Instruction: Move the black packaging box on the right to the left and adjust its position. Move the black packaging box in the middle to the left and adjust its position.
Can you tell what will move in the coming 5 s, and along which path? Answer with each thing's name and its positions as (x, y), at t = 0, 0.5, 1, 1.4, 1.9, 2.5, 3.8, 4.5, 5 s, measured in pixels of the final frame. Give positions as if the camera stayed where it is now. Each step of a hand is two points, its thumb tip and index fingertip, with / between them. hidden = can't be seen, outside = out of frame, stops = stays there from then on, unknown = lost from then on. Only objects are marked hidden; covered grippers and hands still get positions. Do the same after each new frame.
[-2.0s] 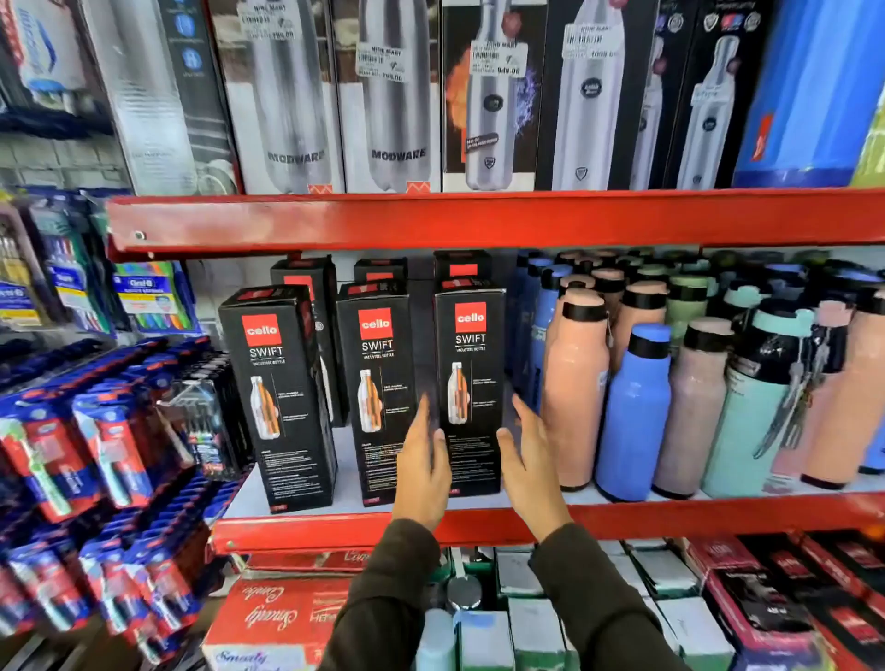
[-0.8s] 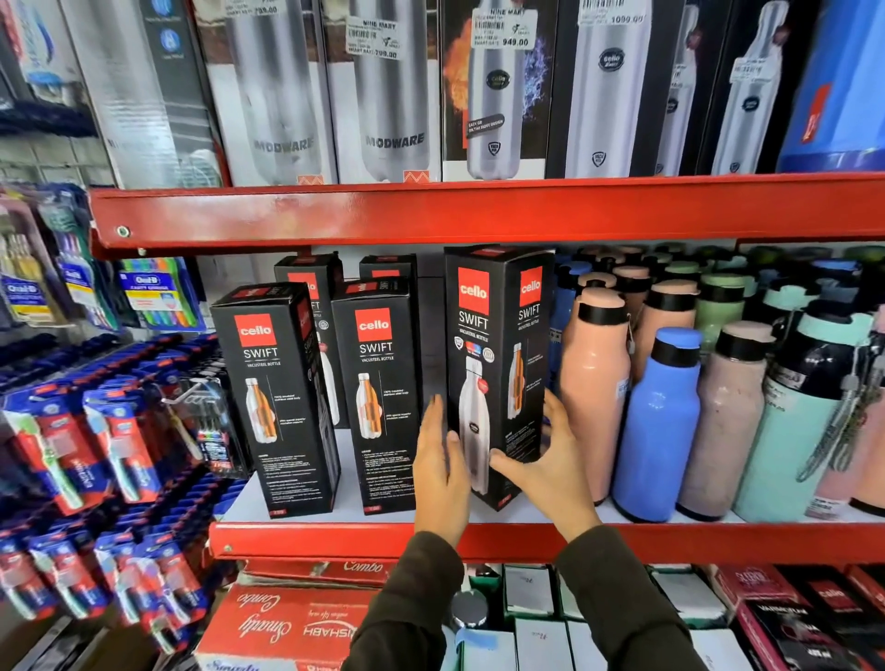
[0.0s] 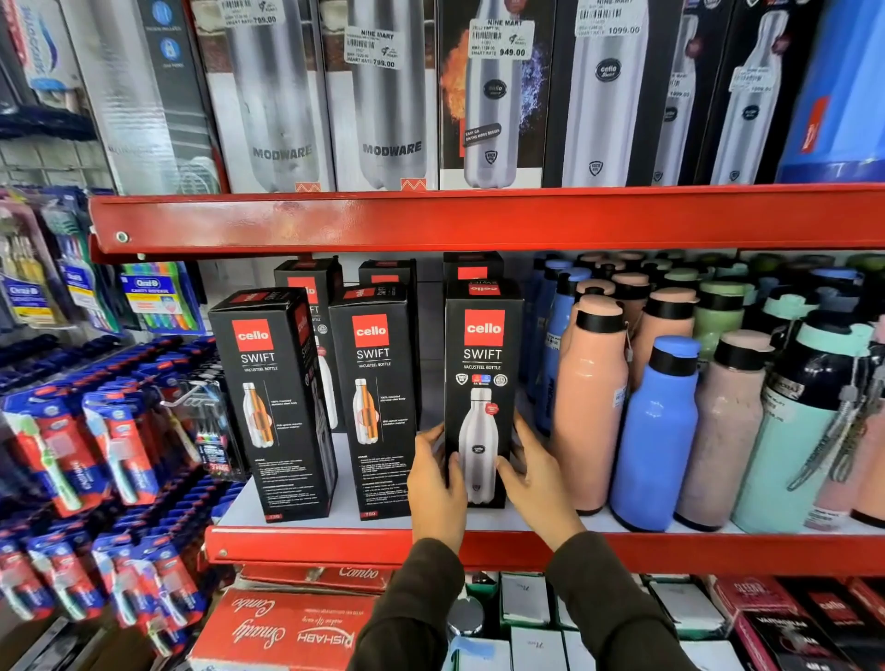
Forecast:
left hand: (455, 454)/(450, 428) (457, 454)/(448, 429) (438, 469)/(431, 437) (360, 465)/(335, 431) (353, 463)/(347, 431) (325, 459)/(343, 436) (350, 472)/(345, 451) (288, 474)/(289, 449) (252, 471)/(250, 435)
right hand: (496, 458)/(505, 399) (501, 460)/(509, 407) (514, 461)/(519, 432) (431, 467)/(433, 429) (397, 486)/(412, 437) (349, 486)/(409, 423) (403, 470)/(411, 417) (370, 485)/(362, 460) (298, 483)/(318, 438)

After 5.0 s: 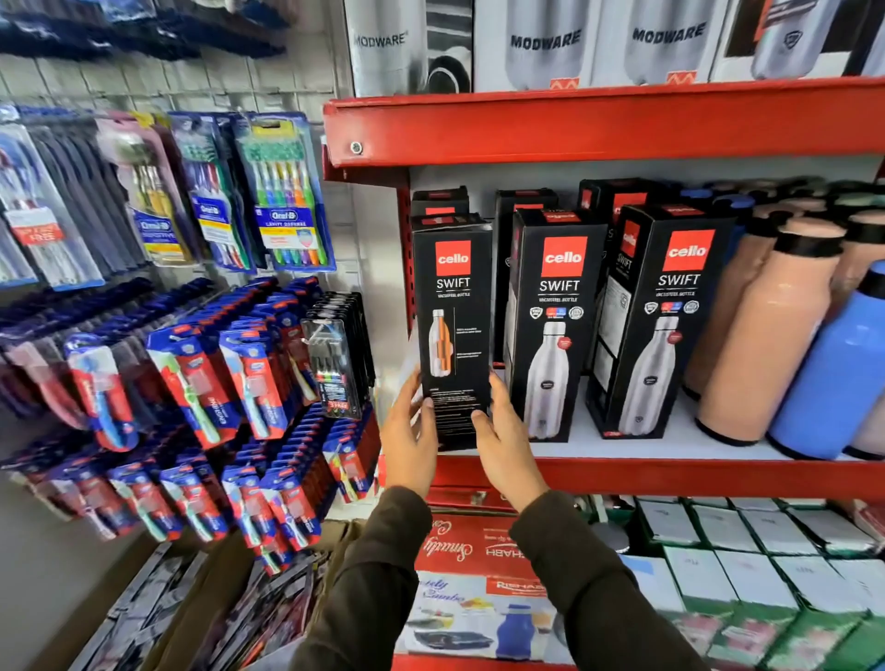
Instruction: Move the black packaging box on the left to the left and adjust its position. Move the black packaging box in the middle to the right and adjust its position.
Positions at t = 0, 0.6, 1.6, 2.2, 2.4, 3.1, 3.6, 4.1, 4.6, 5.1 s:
black Cello Swift bottle box: (454, 333) (441, 323) (436, 332) (442, 339) stops
left hand: (429, 403)/(422, 368) (395, 399)/(413, 367) (413, 393)/(407, 367) (418, 406)/(410, 380) (418, 412)/(406, 385) (512, 407)/(508, 364) (515, 388)/(507, 374) (517, 404)/(503, 389) (518, 412)/(495, 393) (650, 399)/(618, 366)
right hand: (475, 414)/(484, 371) (426, 415)/(476, 354) (461, 405)/(473, 352) (467, 400)/(473, 365) (470, 406)/(474, 371) (575, 386)/(594, 355) (566, 389)/(574, 368) (572, 408)/(572, 379) (592, 416)/(587, 392) (684, 385)/(697, 358)

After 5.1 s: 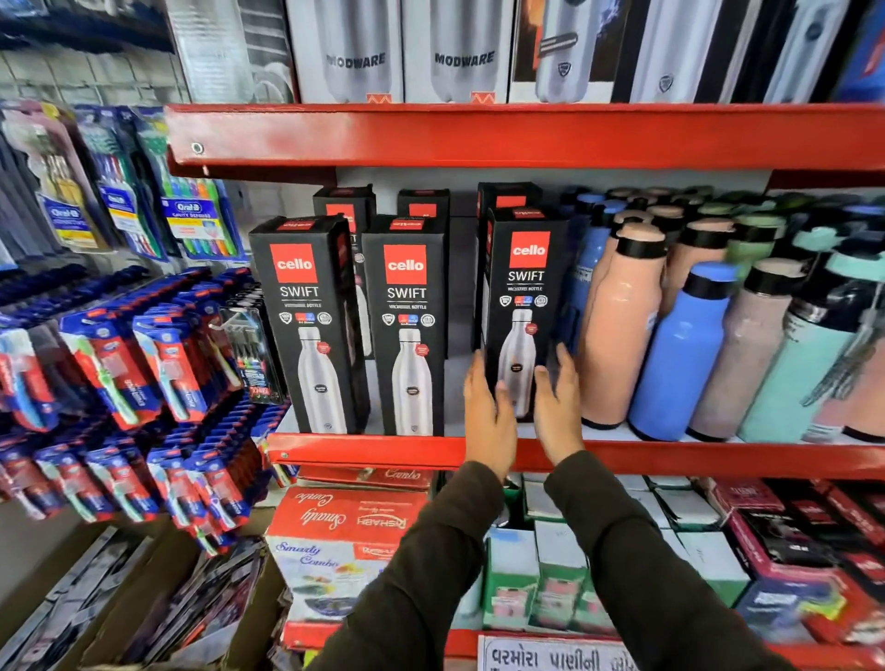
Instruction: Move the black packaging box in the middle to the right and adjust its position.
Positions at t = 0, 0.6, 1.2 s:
left hand: (500, 382)/(480, 353) (485, 377)/(479, 364) (488, 392)/(478, 379)
right hand: (541, 371)/(559, 348) (540, 382)/(545, 360) (545, 398)/(548, 372)

